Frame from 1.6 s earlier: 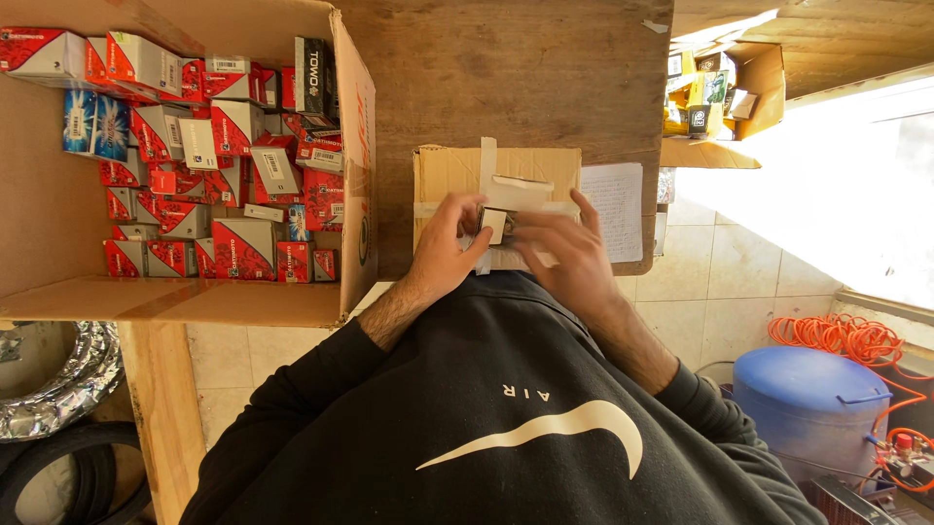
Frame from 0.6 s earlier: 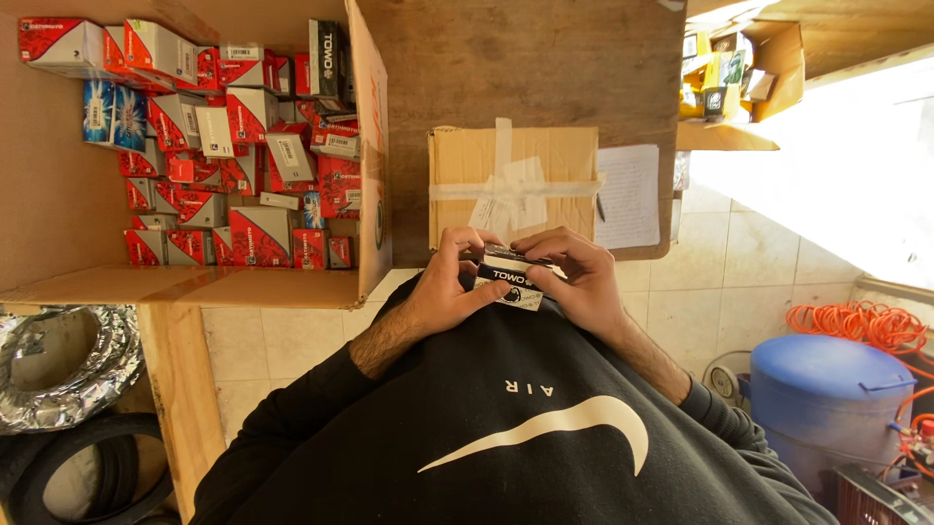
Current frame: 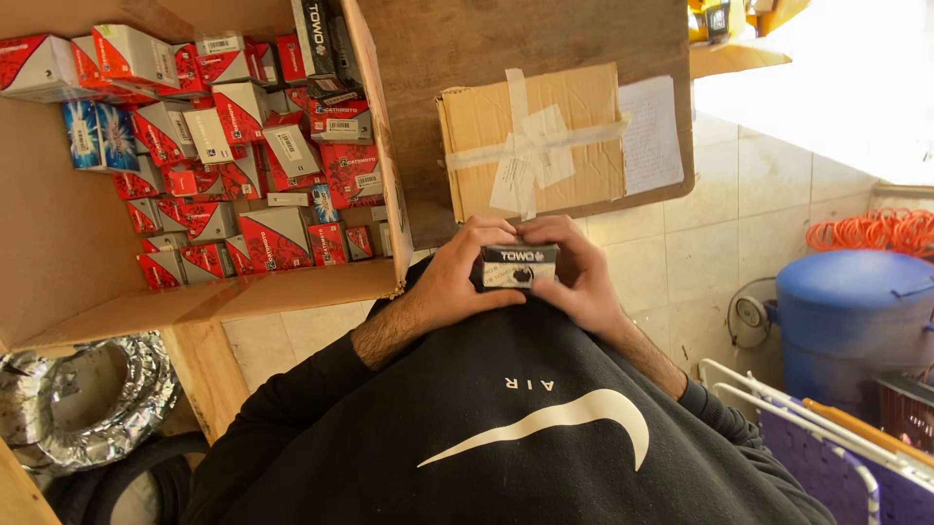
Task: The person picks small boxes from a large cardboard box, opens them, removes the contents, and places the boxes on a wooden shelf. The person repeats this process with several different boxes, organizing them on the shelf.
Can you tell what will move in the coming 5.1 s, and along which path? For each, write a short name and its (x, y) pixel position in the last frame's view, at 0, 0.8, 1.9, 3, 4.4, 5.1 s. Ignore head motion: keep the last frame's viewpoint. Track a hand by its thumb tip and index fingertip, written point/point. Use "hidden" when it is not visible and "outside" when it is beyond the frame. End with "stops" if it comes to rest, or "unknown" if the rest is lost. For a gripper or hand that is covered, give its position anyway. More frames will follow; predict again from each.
small black TOWO box: (518, 267) (538, 309) (422, 489) outside outside hidden
left hand: (526, 299)/(512, 240) (518, 329)/(512, 270) (378, 461)/(394, 426) outside outside outside
right hand: (530, 284)/(532, 240) (538, 355)/(571, 282) outside outside outside (299, 502)/(324, 496)

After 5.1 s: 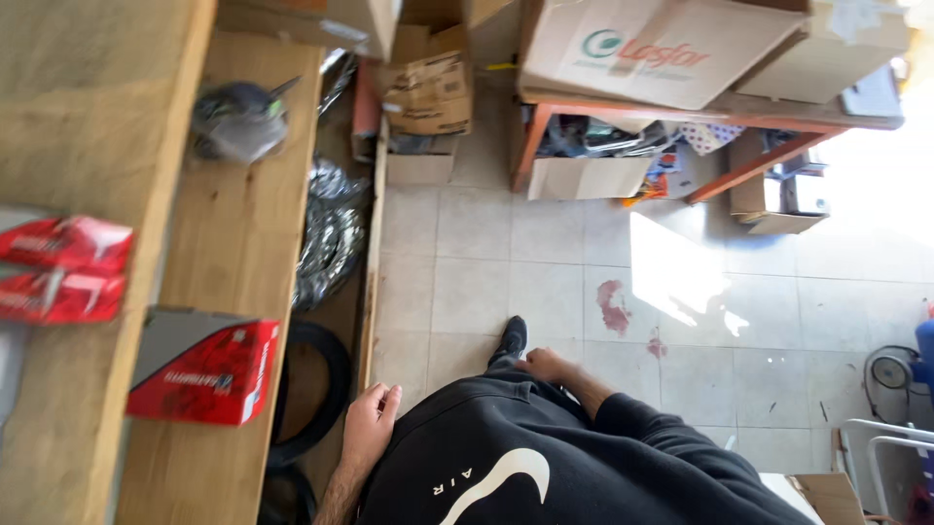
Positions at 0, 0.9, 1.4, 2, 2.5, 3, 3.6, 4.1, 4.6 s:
red and grey Catimoto box with barcode label: hidden (667, 3) (667, 3) (667, 3) (667, 3) (668, 3) outside outside (843, 41)
left hand: (397, 388)/(383, 414) (633, 162)/(621, 173) (661, 29)/(663, 37) outside/(635, 4) outside outside/(659, 10) outside outside (831, 24)/(829, 7)
right hand: (511, 360)/(528, 371) (646, 316)/(639, 317) (698, 107)/(700, 129) (717, 34)/(728, 33) (701, 21)/(707, 40) (670, 31)/(670, 3) outside (710, 1)/outside (815, 89)/(835, 59)

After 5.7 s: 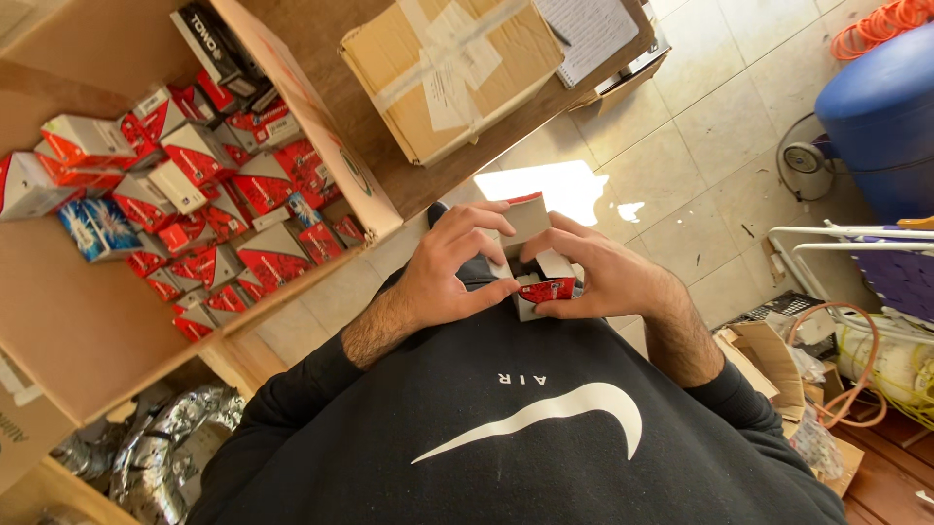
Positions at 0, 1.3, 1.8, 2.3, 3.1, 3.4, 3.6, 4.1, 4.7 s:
red and grey Catimoto box with barcode label: (541, 277) (566, 48) (532, 64) (460, 25) outside outside outside (478, 34) outside
black electrical part with white connector: hidden hidden (485, 107) (428, 91) (460, 96) (466, 90) (478, 82) (530, 52) (532, 56)
left hand: (523, 285)/(498, 267) (551, 96)/(547, 80) (500, 104)/(494, 78) (437, 88)/(423, 63) (469, 83)/(449, 60) (471, 76)/(458, 49) (495, 82)/(479, 54) (476, 69)/(465, 67) (475, 63)/(481, 75)
right hand: (541, 311)/(520, 256) (554, 56)/(520, 59) (528, 77)/(496, 58) (487, 106)/(461, 7) (479, 124)/(455, 66) (485, 120)/(462, 57) (486, 118)/(466, 48) (517, 81)/(519, 28) (515, 88)/(519, 41)

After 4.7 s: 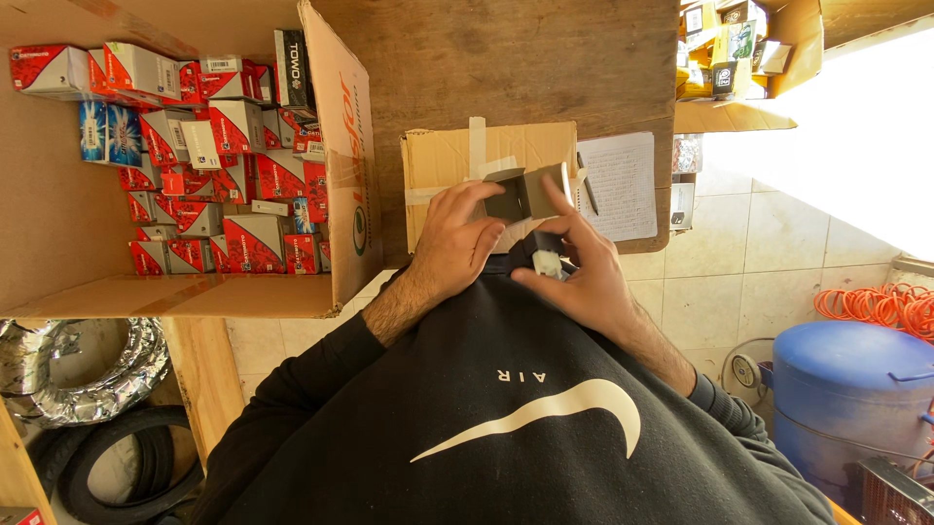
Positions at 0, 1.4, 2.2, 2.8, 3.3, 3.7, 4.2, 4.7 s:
red and grey Catimoto box with barcode label: (518, 197) (512, 218) (486, 253) (443, 291) (439, 326) (484, 357) (444, 442) outside
black electrical part with white connector: (541, 258) (505, 216) hidden hidden hidden hidden hidden hidden
left hand: (500, 225)/(503, 228) (523, 258)/(494, 178) (497, 238)/(485, 216) (448, 265)/(453, 249) (446, 287)/(453, 283) (466, 313)/(474, 307) (420, 402)/(425, 393) (339, 511)/(346, 496)
right hand: (515, 275)/(538, 240) (539, 238)/(553, 230) (506, 257)/(511, 204) (473, 266)/(489, 251) (472, 297)/(464, 287) (504, 315)/(489, 309) (444, 398)/(443, 392) (351, 492)/(365, 494)

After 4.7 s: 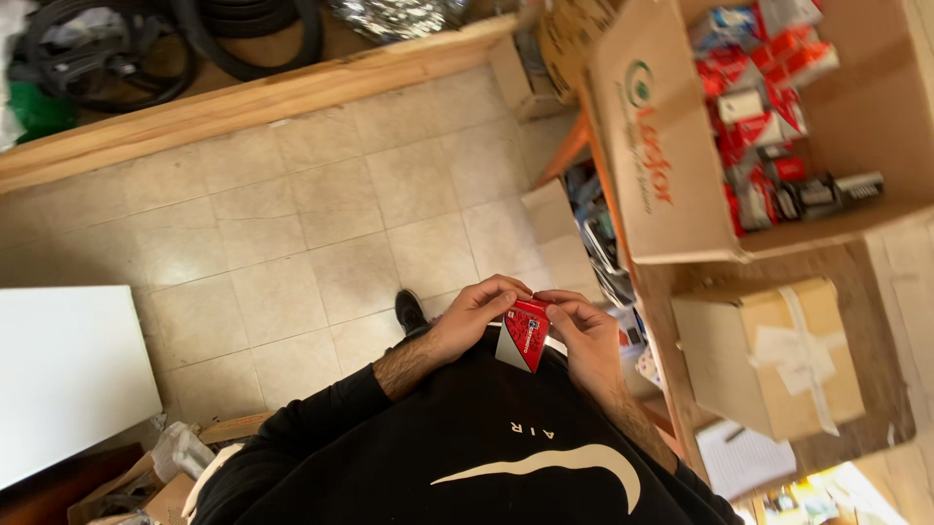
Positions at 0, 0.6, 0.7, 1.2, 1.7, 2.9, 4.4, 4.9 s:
red and grey Catimoto box with barcode label: (522, 334) (375, 283) (363, 270) (325, 146) (267, 32) outside outside outside
left hand: (516, 296)/(529, 299) (352, 247)/(354, 259) (339, 234)/(344, 250) (293, 119)/(294, 133) (233, 26)/(228, 29) outside outside outside
right hand: (546, 306)/(543, 319) (385, 255)/(389, 265) (371, 243)/(377, 253) (327, 121)/(341, 123) (287, 55)/(276, 14) outside outside outside

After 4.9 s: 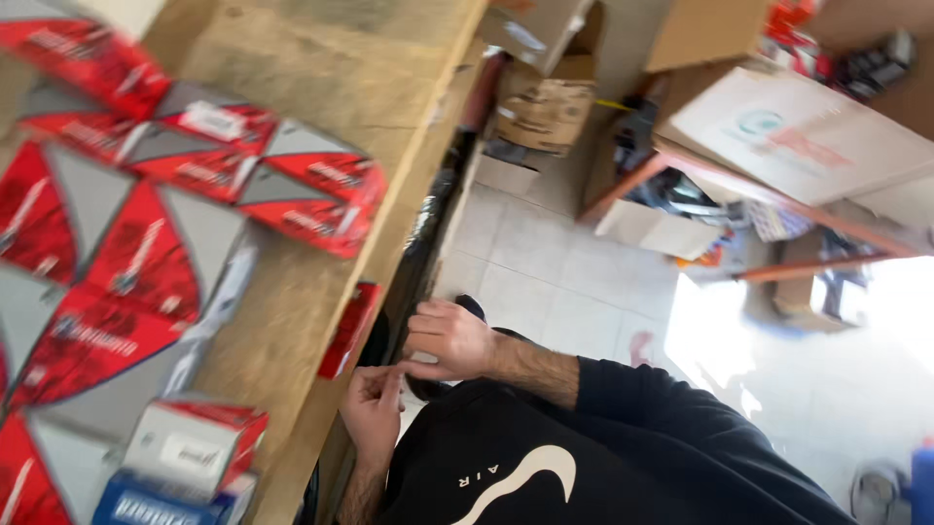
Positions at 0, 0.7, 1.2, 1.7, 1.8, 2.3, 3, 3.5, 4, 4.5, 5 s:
red and white Catimoto box: hidden (773, 71) (773, 71) (773, 71) (773, 71) (773, 71) (773, 71) (765, 76) (865, 26) (921, 78) outside
left hand: (396, 369)/(394, 375) (628, 325)/(597, 329) (708, 271)/(701, 275) (828, 146)/(800, 147) (824, 120)/(805, 120) (773, 91)/(755, 90) (761, 106)/(749, 106) (796, 86)/(773, 86) (846, 44)/(826, 36) (904, 86)/(918, 55) outside
right hand: (396, 365)/(412, 352) (640, 362)/(640, 381) (689, 349)/(681, 382) (771, 253)/(755, 273) (795, 224)/(790, 245) (881, 146)/(886, 151) (830, 111)/(817, 136) (758, 96)/(763, 78) (833, 63)/(882, 27) (906, 112)/(900, 107) outside

